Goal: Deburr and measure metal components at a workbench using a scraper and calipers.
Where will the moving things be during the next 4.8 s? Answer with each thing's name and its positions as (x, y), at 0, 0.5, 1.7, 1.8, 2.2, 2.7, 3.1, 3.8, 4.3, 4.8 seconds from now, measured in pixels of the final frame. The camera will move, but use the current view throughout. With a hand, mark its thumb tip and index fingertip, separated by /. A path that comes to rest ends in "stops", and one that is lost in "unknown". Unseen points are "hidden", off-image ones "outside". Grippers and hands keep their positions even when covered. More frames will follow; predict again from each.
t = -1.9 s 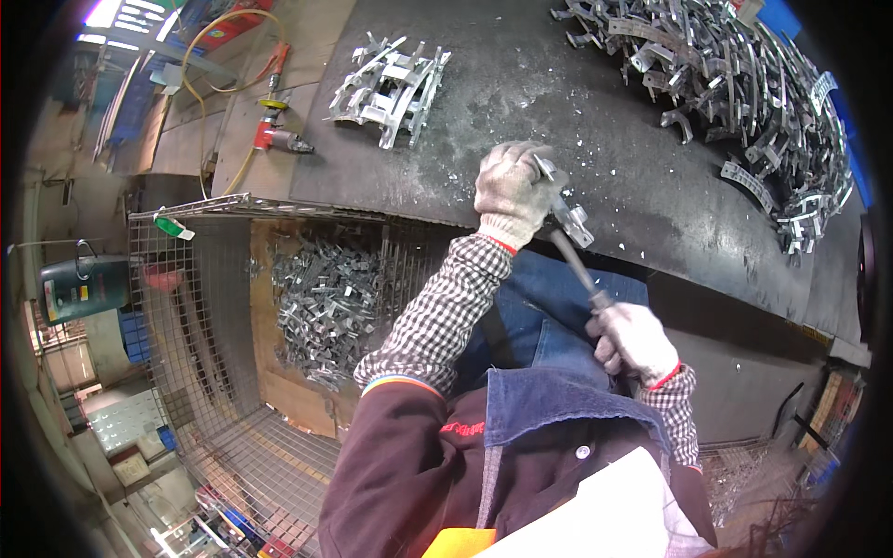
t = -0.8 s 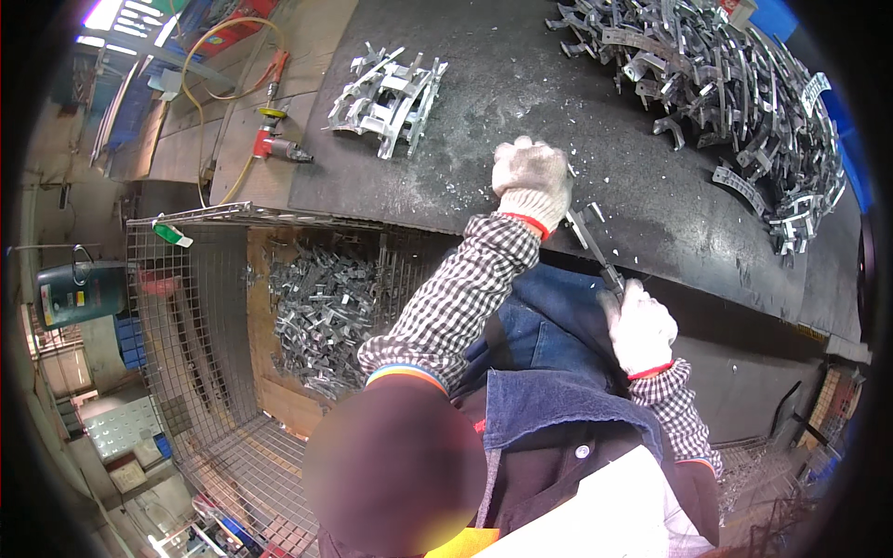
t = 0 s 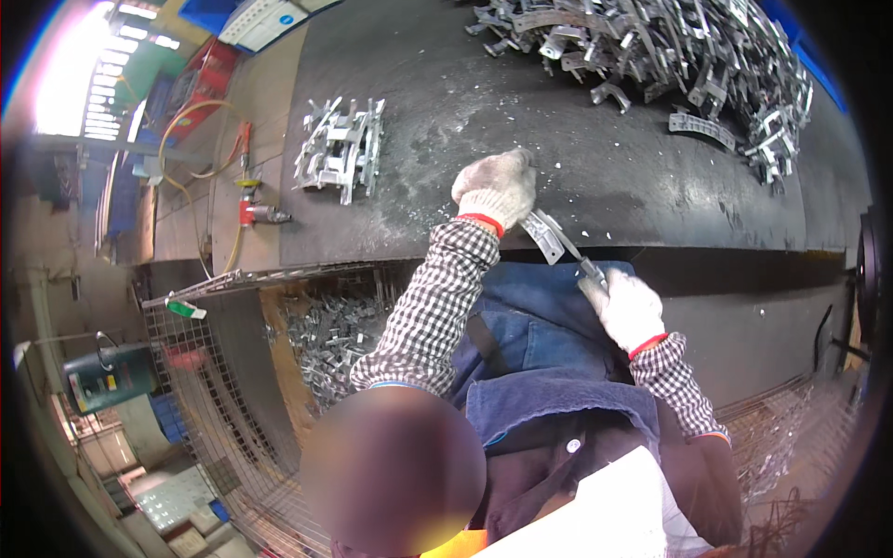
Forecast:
flat metal hand scraper: (579, 258) (568, 255) (570, 264) (562, 268) (584, 240) (585, 245) (620, 239) (580, 253) stops
curved metal bracket: (533, 220) (513, 233) (516, 234) (514, 235) (540, 221) (547, 225) (514, 203) stops
left hand: (528, 173)/(521, 167) (504, 184)/(503, 172) (498, 184)/(497, 171) (496, 184)/(495, 172) (518, 182)/(516, 178) (540, 178)/(535, 171) (515, 208)/(510, 193) (492, 202)/(492, 195) stops
right hand: (584, 290)/(605, 284) (573, 287)/(599, 283) (575, 292)/(603, 281) (567, 299)/(597, 289) (587, 273)/(616, 271) (591, 276)/(612, 278) (628, 270)/(630, 283) (595, 291)/(610, 277) (586, 289)/(610, 280) (586, 282)/(613, 283)

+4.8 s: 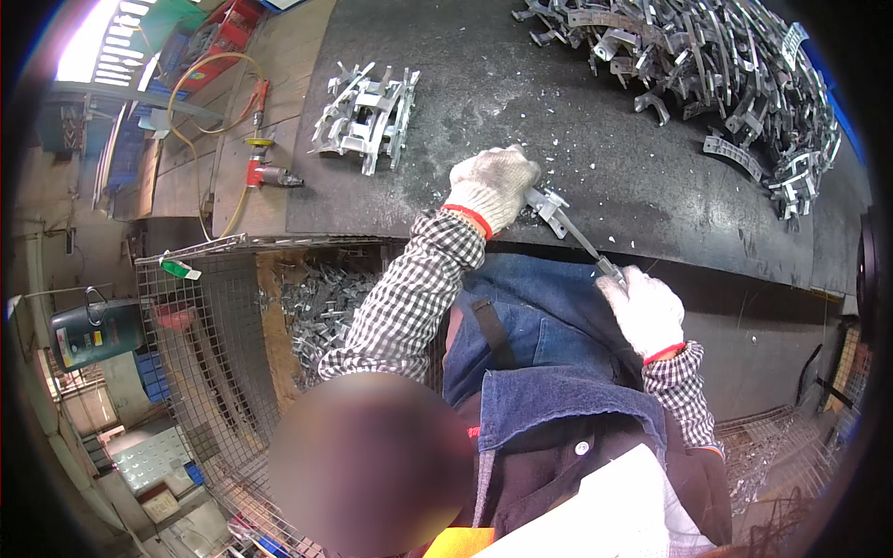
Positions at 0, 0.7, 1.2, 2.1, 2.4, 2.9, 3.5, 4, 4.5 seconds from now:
flat metal hand scraper: (594, 254) (587, 254) (591, 254) (578, 255) (576, 251) (562, 254) (569, 260) (578, 257) (577, 258)
left hand: (521, 193)/(519, 184) (524, 197)/(518, 184) (520, 195)/(514, 184) (525, 194)/(520, 181) (528, 196)/(520, 182) (510, 203)/(514, 189) (511, 203)/(512, 190) (526, 191)/(534, 175) (515, 218)/(532, 199)
right hand: (603, 287)/(627, 291) (588, 297)/(609, 285) (602, 285)/(627, 280) (586, 286)/(609, 292) (581, 282)/(606, 283) (574, 286)/(580, 291) (587, 279)/(590, 288) (594, 284)/(600, 281) (581, 296)/(599, 283)

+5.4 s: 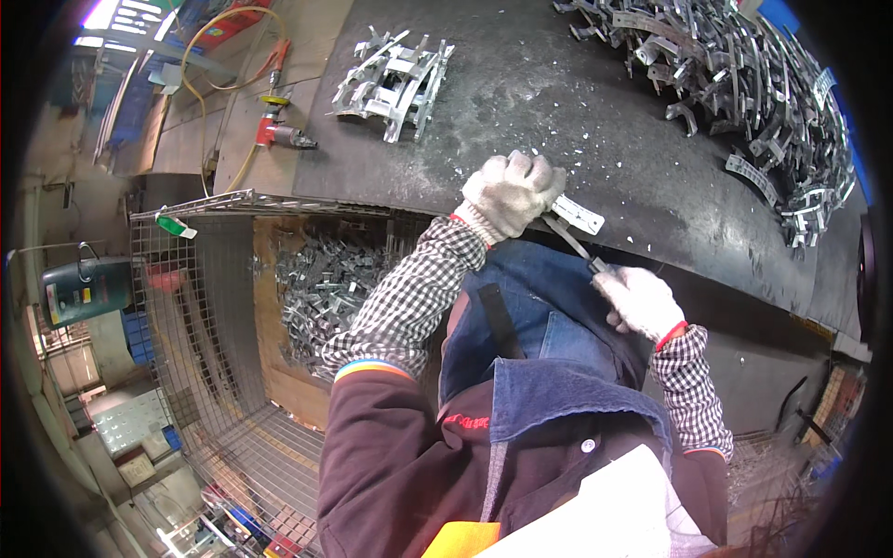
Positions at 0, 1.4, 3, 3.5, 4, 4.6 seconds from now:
flat metal hand scraper: (586, 255) (630, 236) (590, 292) (599, 279) (627, 239) (604, 252)
curved metal bracket: (561, 205) (562, 204) (552, 213) (543, 167) (547, 206) (560, 245)
left hand: (539, 195)/(554, 174) (562, 218)/(569, 199) (530, 197)/(551, 208) (537, 175)/(530, 158) (574, 251)/(564, 222) (570, 258)/(558, 248)
right hand: (602, 281)/(609, 284) (625, 280)/(620, 296) (610, 326)/(617, 307) (615, 318)/(611, 325) (632, 281)/(627, 290) (612, 285)/(613, 289)

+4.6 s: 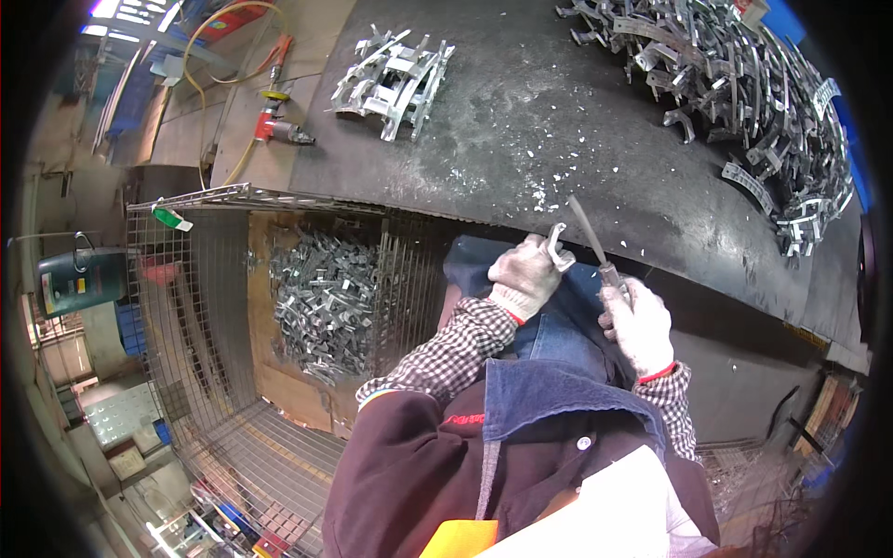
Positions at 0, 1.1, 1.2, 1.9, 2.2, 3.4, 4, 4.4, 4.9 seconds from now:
flat metal hand scraper: (600, 255) (585, 259) (584, 254) (592, 255) (597, 266) (582, 260) (588, 257) (589, 257) (624, 242)
curved metal bracket: (557, 247) (562, 247) (565, 248) (559, 245) (558, 247) (542, 232) (542, 230) (549, 230) (508, 182)
left hand: (566, 260)/(554, 250) (566, 260)/(558, 245) (568, 259)/(558, 245) (565, 257)/(552, 253) (568, 260)/(557, 251) (552, 250)/(553, 230) (556, 250)/(553, 229) (555, 249)/(554, 229) (519, 199)/(505, 188)
right hand: (607, 289)/(608, 293) (595, 289)/(597, 304) (590, 288)/(600, 285) (603, 279)/(601, 302) (609, 295)/(610, 307) (586, 294)/(605, 287) (592, 290)/(611, 286) (590, 293)/(611, 286) (625, 273)/(631, 282)

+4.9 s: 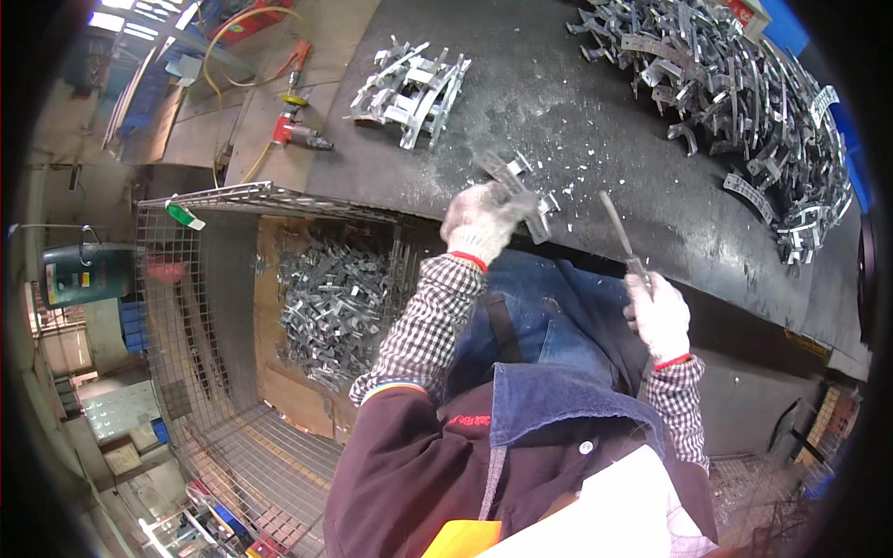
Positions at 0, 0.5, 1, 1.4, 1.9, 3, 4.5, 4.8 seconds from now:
flat metal hand scraper: (628, 251) (627, 252) (629, 250) (617, 251) (623, 242) (599, 258) (583, 283) (608, 264)
curved metal bracket: (518, 193) (554, 208) (568, 210) (568, 208) (545, 199) (556, 202) (525, 219) (521, 230)
left hand: (528, 209)/(515, 198) (559, 216)/(559, 199) (556, 212)/(565, 196) (556, 212)/(563, 197) (550, 203)/(545, 186) (551, 206)/(551, 195) (540, 223)/(551, 189) (557, 223)/(557, 194)
right hand: (630, 281)/(635, 290) (634, 287)/(631, 300) (641, 284)/(648, 279) (631, 285)/(632, 292) (628, 279)/(632, 284) (613, 284)/(621, 291) (600, 323)/(590, 329) (619, 308)/(621, 300)

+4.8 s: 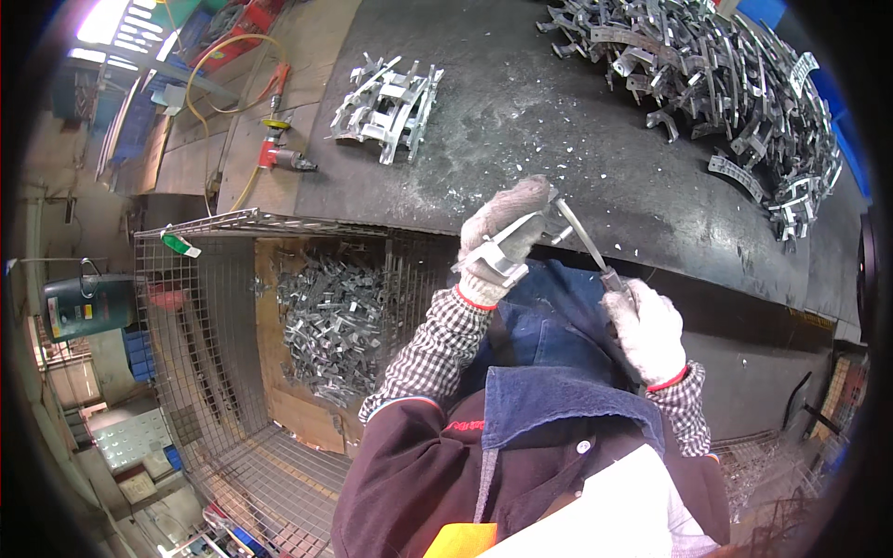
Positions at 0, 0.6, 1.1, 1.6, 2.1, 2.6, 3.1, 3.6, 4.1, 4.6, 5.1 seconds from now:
flat metal hand scraper: (599, 259) (578, 280) (574, 303) (564, 314) (576, 282) (621, 264) (621, 268) (607, 255) (611, 259) (604, 263) (599, 268)
curved metal bracket: (507, 233) (509, 220) (524, 219) (531, 297) hidden hidden hidden hidden hidden hidden hidden
curved metal bracket: hidden hidden hidden hidden (412, 113) (490, 122) (557, 203) (556, 204) (558, 205) (555, 205) (551, 205)
left hand: (542, 223)/(540, 194) (540, 212)/(533, 180) (553, 203)/(550, 176) (515, 309)/(531, 286) (389, 143)/(364, 137) (473, 119)/(462, 90) (549, 196)/(551, 188) (547, 197)/(552, 189) (551, 199)/(553, 189) (548, 201)/(551, 189) (543, 199)/(548, 184)
right hand: (613, 303)/(615, 294) (601, 316)/(598, 324) (594, 336)/(582, 338) (589, 327)/(588, 335) (600, 310)/(597, 322) (634, 297)/(630, 310) (636, 296)/(635, 306) (621, 283)/(632, 296) (624, 301)/(624, 298) (614, 306)/(617, 298) (602, 300)/(624, 305)

